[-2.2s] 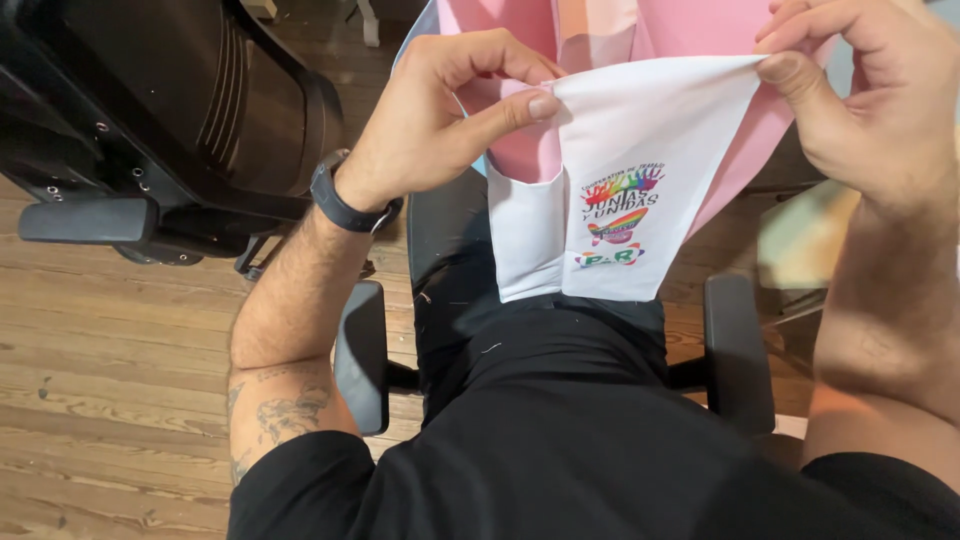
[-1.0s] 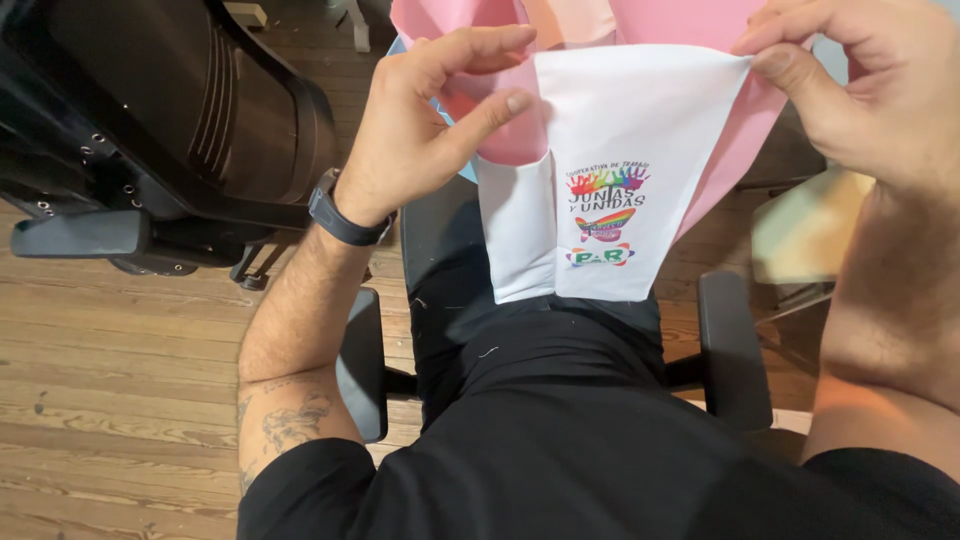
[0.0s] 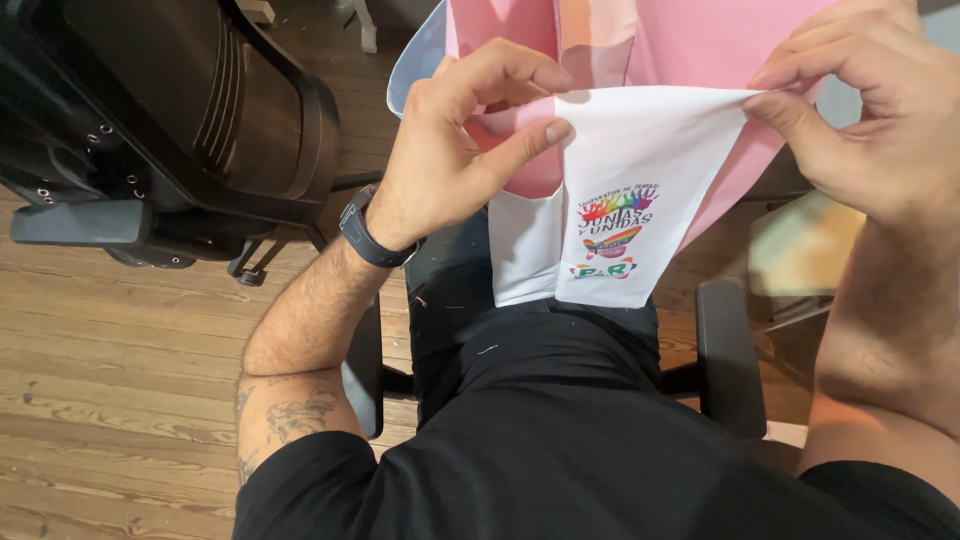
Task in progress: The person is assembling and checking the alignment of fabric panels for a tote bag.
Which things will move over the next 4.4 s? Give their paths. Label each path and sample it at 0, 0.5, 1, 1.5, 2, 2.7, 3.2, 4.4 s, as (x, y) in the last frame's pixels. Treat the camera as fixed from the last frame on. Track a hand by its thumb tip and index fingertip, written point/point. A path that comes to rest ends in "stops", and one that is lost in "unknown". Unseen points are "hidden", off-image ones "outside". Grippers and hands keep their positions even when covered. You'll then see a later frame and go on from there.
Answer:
pink and white fabric tote bag: (622, 143) (626, 142) (635, 141) (642, 147) (635, 145) (612, 121) (628, 95) outside
left hand: (560, 128)/(551, 83) (559, 116)/(568, 98) (586, 140)/(590, 93) (593, 133)/(587, 120) (577, 145)/(562, 125) (530, 103)/(515, 102) (542, 24)/(534, 23) outside
right hand: (763, 100)/(777, 92) (777, 116)/(795, 118) (791, 151)/(803, 151) (814, 153)/(821, 153) (772, 116)/(797, 109) (737, 91)/(755, 85) (738, 37)/(756, 30) outside

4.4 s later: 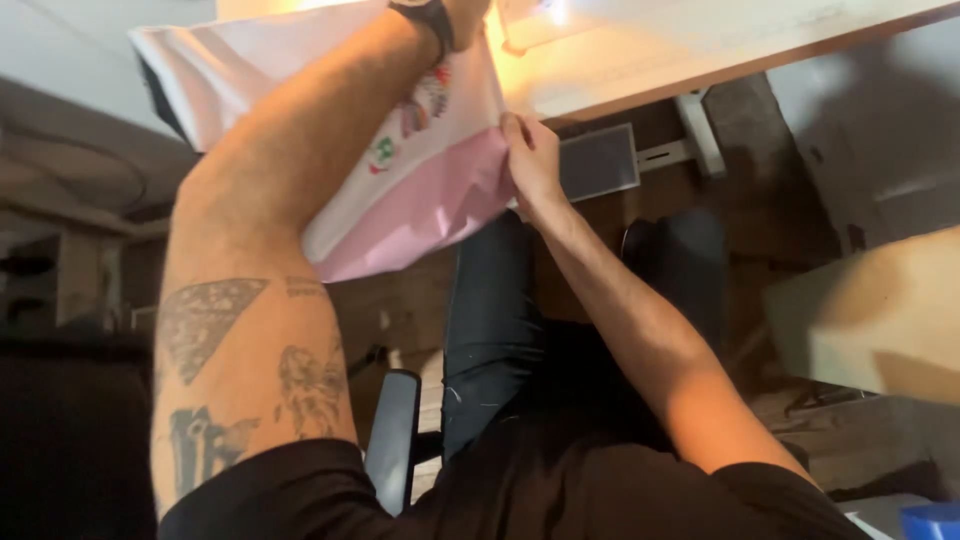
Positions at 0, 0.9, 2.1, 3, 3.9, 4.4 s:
pink and white fabric tote bag: (398, 158) (329, 181) (248, 131) (267, 128) (209, 136) (418, 166)
left hand: (480, 18)/(477, 10) (460, 61)/(445, 39) (427, 103)/(402, 23) (426, 109)/(392, 23) (374, 61)/(392, 4) (199, 89)/(169, 111)
right hand: (505, 109)/(494, 117) (493, 157)/(489, 169) (451, 137)/(451, 141) (462, 137)/(454, 137) (430, 118)/(428, 119) (431, 17)/outside

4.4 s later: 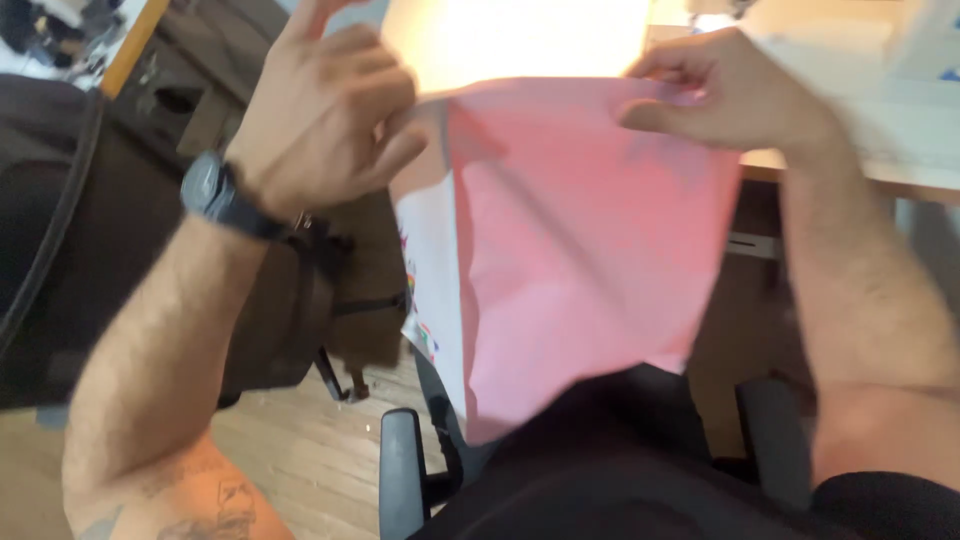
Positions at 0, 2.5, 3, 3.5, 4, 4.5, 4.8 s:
pink and white fabric tote bag: (555, 233) (461, 262) (481, 249) (434, 261) (423, 253) (430, 252) (434, 259)
left hand: (409, 111)/(372, 119) (385, 339)/(358, 274) (359, 315)/(348, 288) (379, 322)/(367, 310) (364, 322)/(342, 314) (353, 329)/(324, 291) (357, 311)/(332, 291)

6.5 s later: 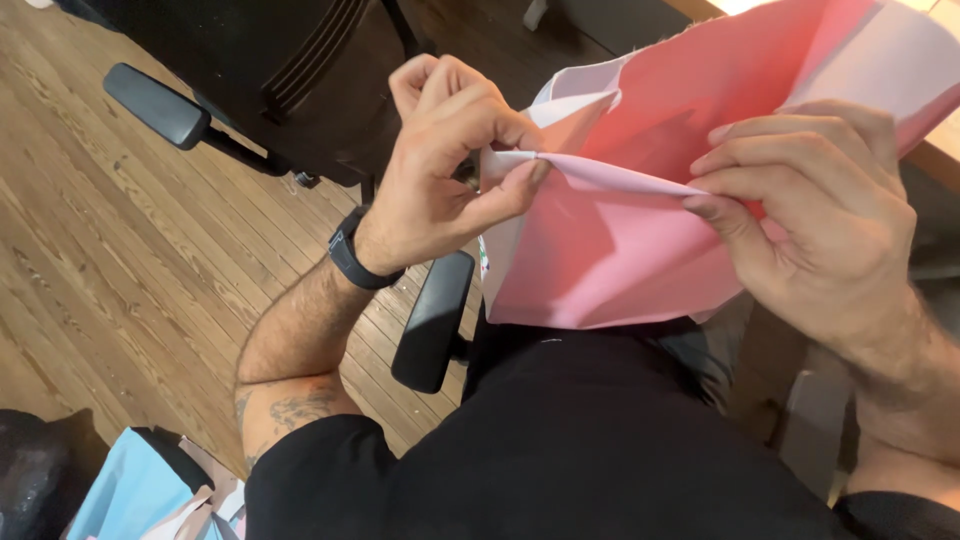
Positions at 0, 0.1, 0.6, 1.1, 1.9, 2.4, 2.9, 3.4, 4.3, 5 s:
pink and white fabric tote bag: (667, 165) (656, 165) (621, 255) (728, 153) (710, 151) (756, 153) (782, 151) (791, 135) outside outside
left hand: (543, 175)/(532, 162) (532, 171)/(518, 161) (694, 16)/outside outside unknown
right hand: (678, 197)/(702, 189) (673, 186)/(696, 178) (717, 89)/(683, 84) (901, 203)/(874, 200) (861, 216)/(842, 212) (908, 203)/(876, 199) (851, 204)/(836, 200) (852, 163)/(942, 107) outside outside

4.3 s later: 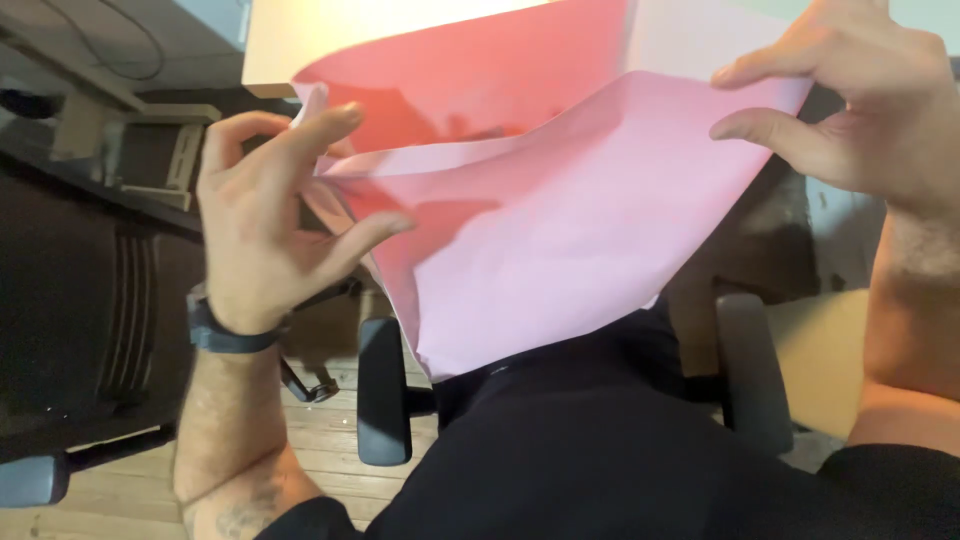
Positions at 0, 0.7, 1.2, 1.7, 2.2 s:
pink and white fabric tote bag: (540, 180) (594, 190) (575, 205) (556, 200) (562, 198)
left hand: (405, 207)/(349, 120) (457, 261)/(465, 212) (501, 280)/(483, 242) (544, 270)/(537, 241) (539, 273)/(526, 257)
right hand: (721, 128)/(744, 68) (801, 206)/(804, 161) (765, 252)/(772, 210) (707, 307)/(689, 215) (644, 273)/(605, 235)

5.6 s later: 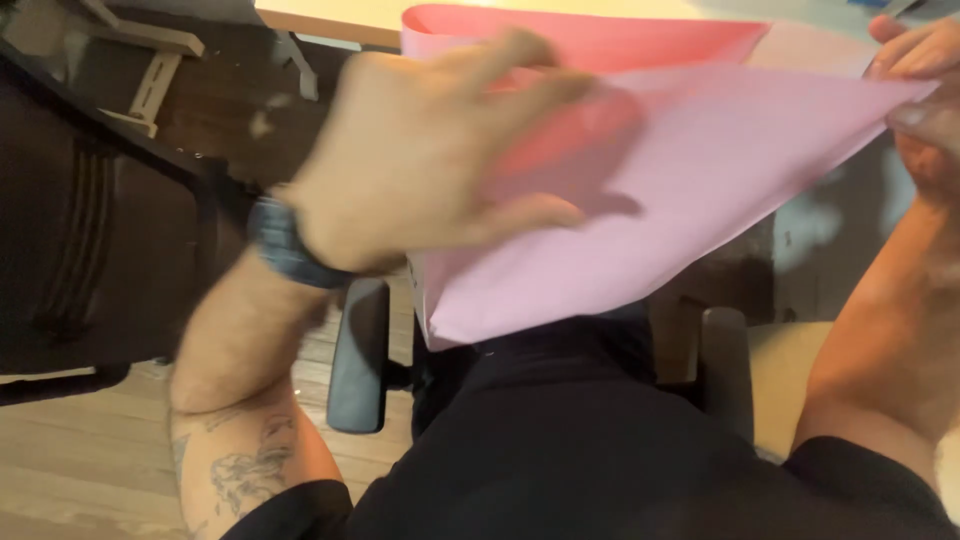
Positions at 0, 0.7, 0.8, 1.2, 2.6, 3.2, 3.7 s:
pink and white fabric tote bag: hidden (602, 134) (607, 130) (596, 130) (570, 134) (530, 100) (442, 109)
left hand: (595, 244)/(593, 98) (350, 178)/(329, 146) (349, 167)/(328, 137) (348, 166)/(323, 155) (316, 174)/(287, 169) (804, 90)/(851, 28) (697, 105)/(721, 54)

